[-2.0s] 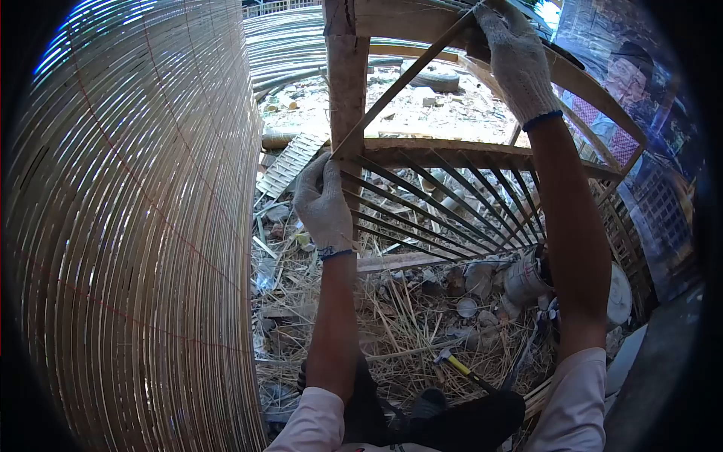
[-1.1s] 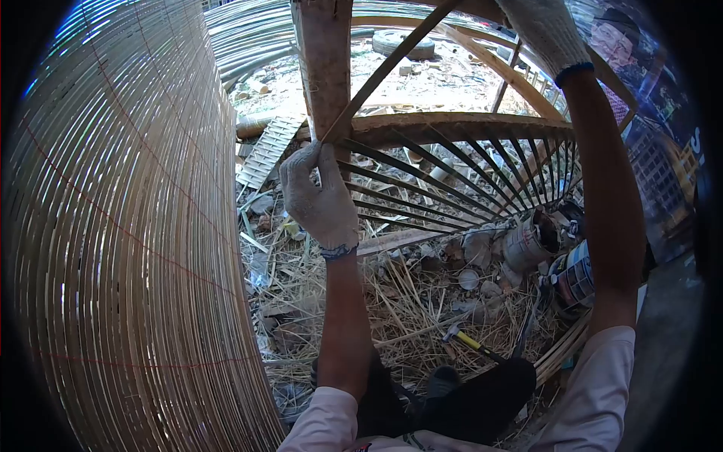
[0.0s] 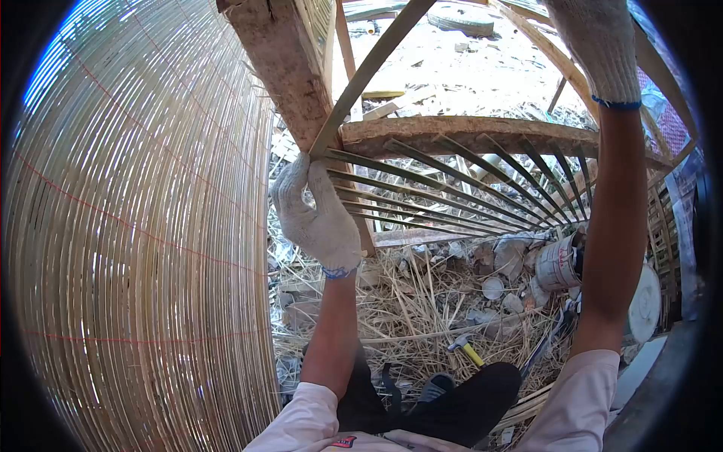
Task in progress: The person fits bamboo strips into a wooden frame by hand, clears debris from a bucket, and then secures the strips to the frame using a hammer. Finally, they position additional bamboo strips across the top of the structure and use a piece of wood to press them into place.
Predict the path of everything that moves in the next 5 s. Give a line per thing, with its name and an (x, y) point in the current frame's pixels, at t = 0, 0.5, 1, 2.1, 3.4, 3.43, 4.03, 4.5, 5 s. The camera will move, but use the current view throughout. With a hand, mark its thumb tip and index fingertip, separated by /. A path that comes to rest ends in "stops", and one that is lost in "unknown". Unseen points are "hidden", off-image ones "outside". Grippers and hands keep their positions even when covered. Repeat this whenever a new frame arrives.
long bamboo strip: (384, 47) outside outside outside outside outside outside outside outside
left hand: (317, 166)/(306, 154) (312, 176)/(299, 153) (317, 175)/(306, 155) (340, 177)/(331, 156) (320, 178)/(323, 157) (319, 178)/(323, 157) (347, 190)/(309, 156) (383, 193)/(327, 145) (325, 197)/(326, 156)

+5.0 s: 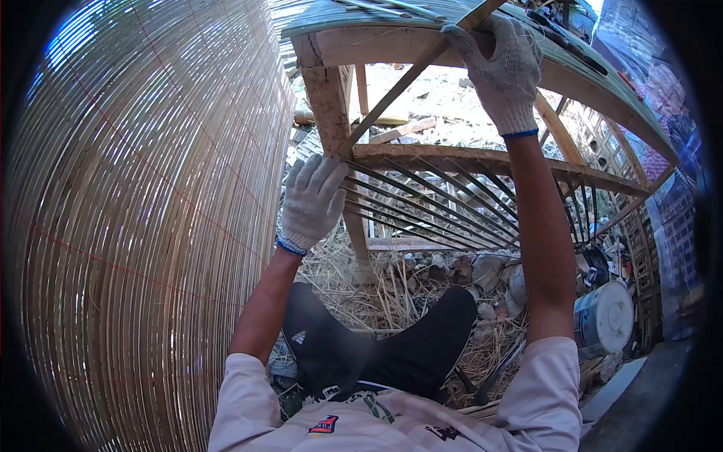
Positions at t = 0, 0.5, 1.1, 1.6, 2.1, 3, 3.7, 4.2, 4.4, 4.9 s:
long bamboo strip: (427, 59) (429, 54) (431, 49) (367, 15) (359, 26) outside (464, 28) (454, 32) (458, 30) (452, 33)
short green bamboo strip: hidden hidden (416, 6) hidden hidden outside (500, 137) (420, 118) (416, 113) (415, 93)
left hand: (337, 192)/(342, 164) (345, 153)/(361, 131) (339, 154)/(373, 120) (316, 138)/(349, 106) (320, 133)/(353, 103) (347, 149)/(372, 119) (342, 156)/(375, 117) stops
right hand: (446, 37)/(476, 23) (451, 29)/(479, 26) (454, 29)/(480, 25) (470, 269)/(483, 262) (490, 370)/(492, 375) (415, 4)/(413, 2) (482, 163)/(477, 145) (399, 140)/(403, 131) (396, 142)/(402, 132) (414, 138)/(410, 128)

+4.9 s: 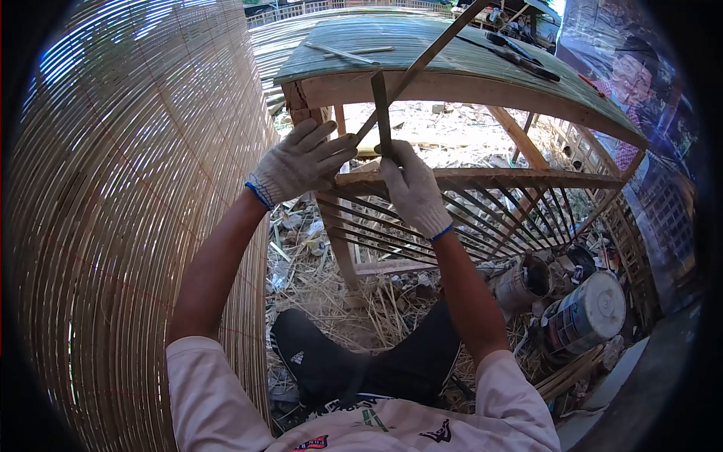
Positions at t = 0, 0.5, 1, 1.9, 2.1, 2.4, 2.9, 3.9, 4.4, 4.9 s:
long bamboo strip: (413, 70) (411, 75) (430, 58) (395, 92) (395, 94) (379, 108) (336, 101) (333, 100) (365, 62) (400, 80)
short green bamboo strip: (384, 127) (380, 86) (548, 7) hidden hidden hidden hidden hidden hidden (383, 47)
long pale bamboo strip: hidden hidden hidden hidden hidden hidden hidden (538, 394) (599, 342) (507, 110)
left hand: (327, 187)/(352, 151) (332, 186)/(347, 153) (327, 183)/(346, 154) (331, 183)/(348, 151) (326, 186)/(348, 153) (325, 187)/(344, 153) (313, 168)/(331, 148) (305, 162)/(327, 140) (313, 173)/(342, 148) (325, 188)/(350, 155)
right hand: (386, 165)/(382, 156) (422, 117)/(412, 101) (542, 46)/(543, 33) (482, 55)/(485, 41) (485, 180)/(491, 165) (482, 330)/(484, 326) (502, 395)/(504, 397) (495, 409)/(494, 409) (561, 348)/(563, 345) (473, 153)/(469, 144)

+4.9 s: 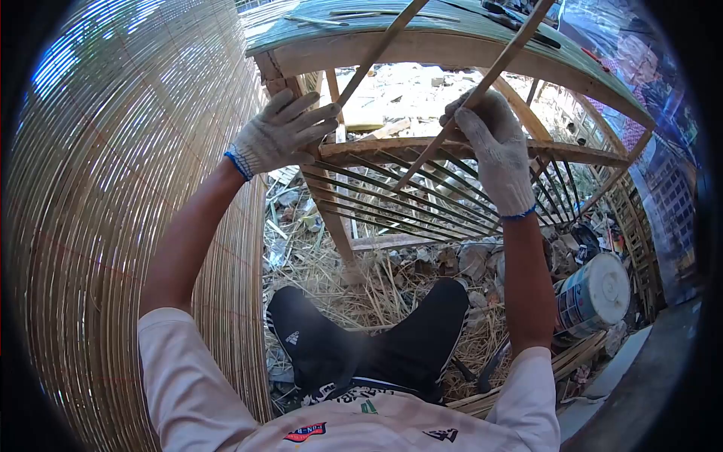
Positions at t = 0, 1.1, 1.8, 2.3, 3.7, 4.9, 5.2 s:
long bamboo strip: (384, 43) (387, 37) (389, 38) (390, 35) (388, 37) (380, 28) (384, 31)
long pale bamboo strip: (499, 66) (417, 49) stops
left hand: (310, 159)/(333, 123) (308, 144)/(348, 139) (302, 142)/(344, 139) (313, 156)/(342, 128) (294, 161)/(335, 121) (301, 163)/(331, 117) (304, 162)/(333, 116)
right hand: (462, 113)/(458, 104) (400, 72)/(395, 62) (410, 75)/(396, 73) (409, 74)/(396, 71) (409, 74)/(397, 73) (407, 73)/(393, 81) (406, 73)/(392, 81)

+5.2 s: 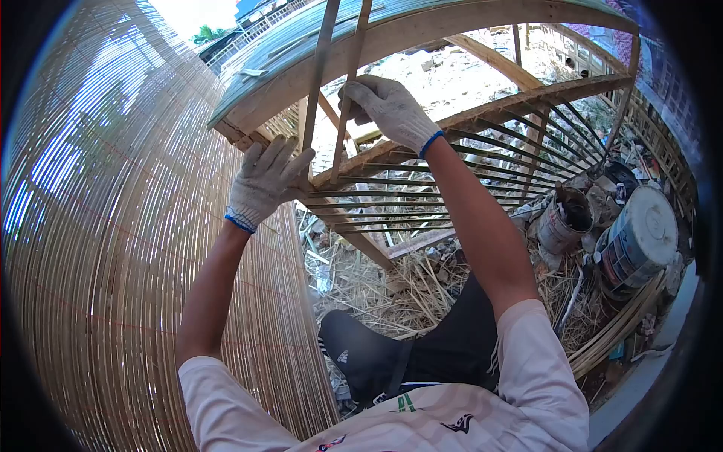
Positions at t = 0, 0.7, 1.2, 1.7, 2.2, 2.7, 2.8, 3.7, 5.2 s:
long bamboo strip: (322, 51) (330, 65) (329, 63) (331, 57) (331, 60) (337, 57) (337, 58) (345, 53) (323, 64)
long pale bamboo strip: (355, 56) (360, 52) (360, 49) (360, 47) (360, 49) (359, 53) (358, 51) (348, 53) (330, 62)
left hand: (301, 198)/(308, 150) (294, 178)/(308, 150) (296, 180)/(309, 150) (295, 179)/(312, 150) (294, 176)/(313, 150) (300, 173)/(315, 148) (301, 173)/(318, 149) (298, 173)/(319, 155) (292, 171)/(311, 140)
right hand: (348, 86)/(343, 97) (350, 83)/(347, 97) (350, 83)/(347, 98) (349, 82)/(348, 97) (351, 82)/(349, 99) (349, 83)/(349, 95) (348, 83)/(347, 95) (333, 83)/(330, 100) (316, 85)/(327, 95)

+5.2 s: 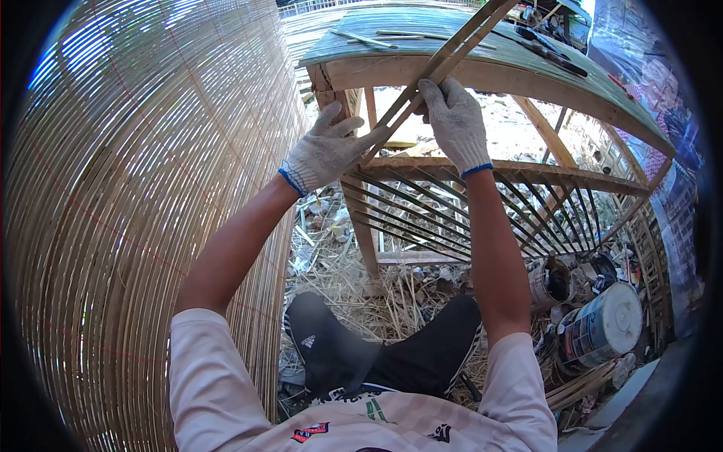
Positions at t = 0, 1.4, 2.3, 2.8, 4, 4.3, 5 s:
long bamboo strip: (429, 68) (390, 49) (357, 82) (409, 70) (428, 46) (378, 32) (339, 78)
long pale bamboo strip: (443, 70) (537, 344) (561, 396) hidden hidden hidden hidden
left hand: (352, 145)/(387, 126) (342, 146)/(365, 121) (330, 136)/(350, 116) (354, 153)/(380, 129) (352, 151)/(377, 134) (332, 146)/(353, 131) (324, 143)/(346, 132)
right hand: (424, 83)/(423, 95) (475, 399)/(473, 405) (511, 419)/(506, 422) (487, 426)/(487, 431) (497, 287)/(497, 287) (543, 309)/(550, 306) (529, 301)/(535, 298)

